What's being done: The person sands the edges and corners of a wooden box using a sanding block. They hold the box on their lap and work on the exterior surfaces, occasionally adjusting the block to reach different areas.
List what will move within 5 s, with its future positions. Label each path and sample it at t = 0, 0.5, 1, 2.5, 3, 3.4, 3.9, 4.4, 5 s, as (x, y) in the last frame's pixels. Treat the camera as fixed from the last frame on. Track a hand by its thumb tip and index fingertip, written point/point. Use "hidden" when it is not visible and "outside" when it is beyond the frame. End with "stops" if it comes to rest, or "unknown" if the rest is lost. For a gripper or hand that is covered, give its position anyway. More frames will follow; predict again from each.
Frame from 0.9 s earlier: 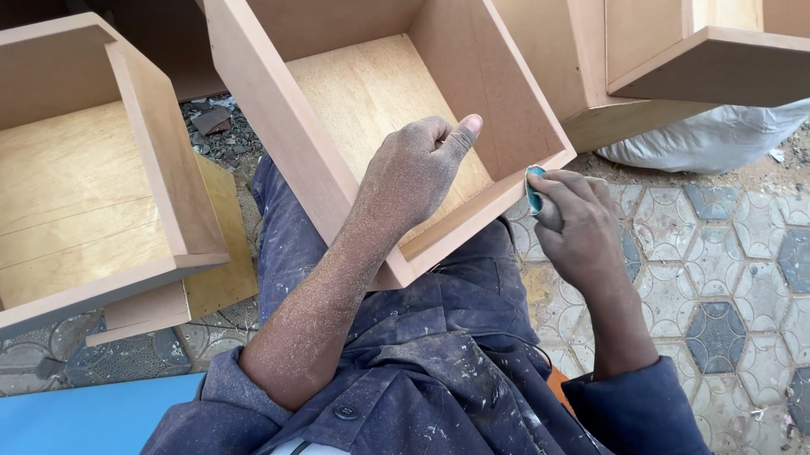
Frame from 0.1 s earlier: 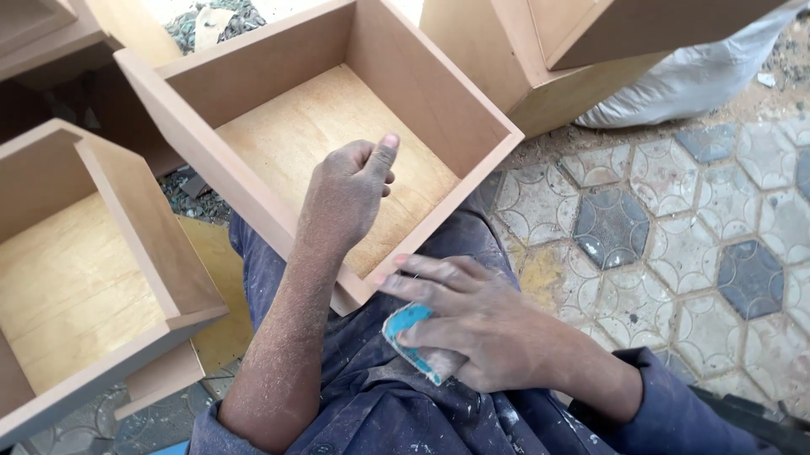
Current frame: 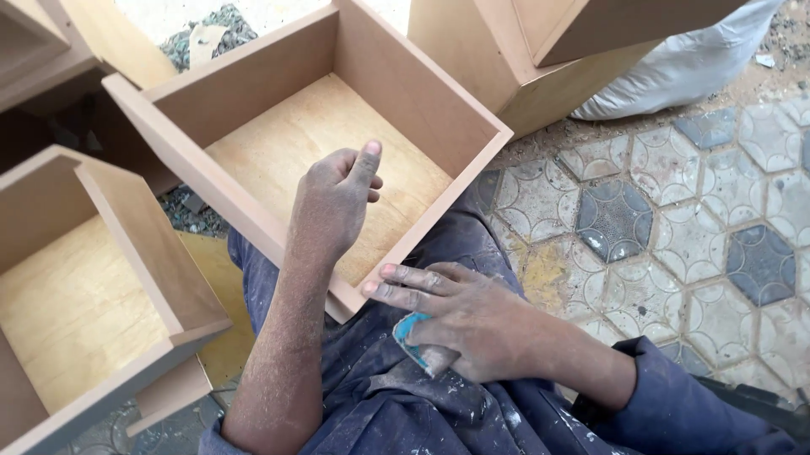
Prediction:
wooden drawer box: (316, 154) (351, 154) (354, 160) (332, 160) (347, 147) (348, 145) (322, 173) (314, 192) (305, 174)
blue sandpaper block: (421, 341) (509, 212) (507, 214) (451, 240) (456, 224) (459, 217) (462, 215) (473, 226) (407, 260)
left hand: (371, 145)/(374, 192) (405, 159)/(397, 186) (411, 173)/(400, 198) (427, 249)/(402, 248) (429, 210)/(421, 211) (443, 212)/(406, 209) (440, 234)/(399, 248) (373, 213)/(366, 221) (358, 202)/(351, 237)
right hand: (436, 359)/(421, 350) (516, 222)/(507, 219) (513, 226)/(495, 215) (458, 260)/(440, 243) (461, 241)/(449, 227) (468, 236)/(446, 217) (463, 236)/(443, 218) (488, 245)/(464, 225) (408, 278)/(386, 267)

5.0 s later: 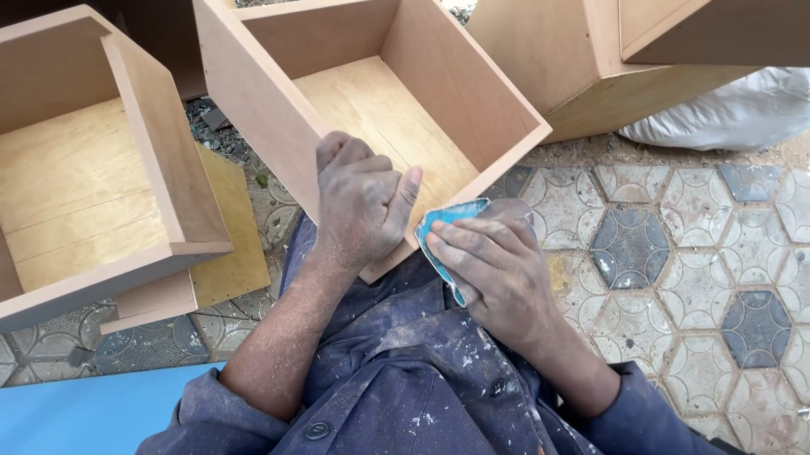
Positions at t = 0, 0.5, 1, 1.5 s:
blue sandpaper block: (449, 240) (485, 213) (470, 223) (480, 206)
left hand: (418, 166)/(394, 201) (425, 174)/(401, 212) (425, 185)/(400, 219) (429, 185)/(406, 221)
right hand: (445, 259)/(425, 242) (486, 226)/(461, 213) (470, 240)/(443, 235) (497, 195)/(464, 209)

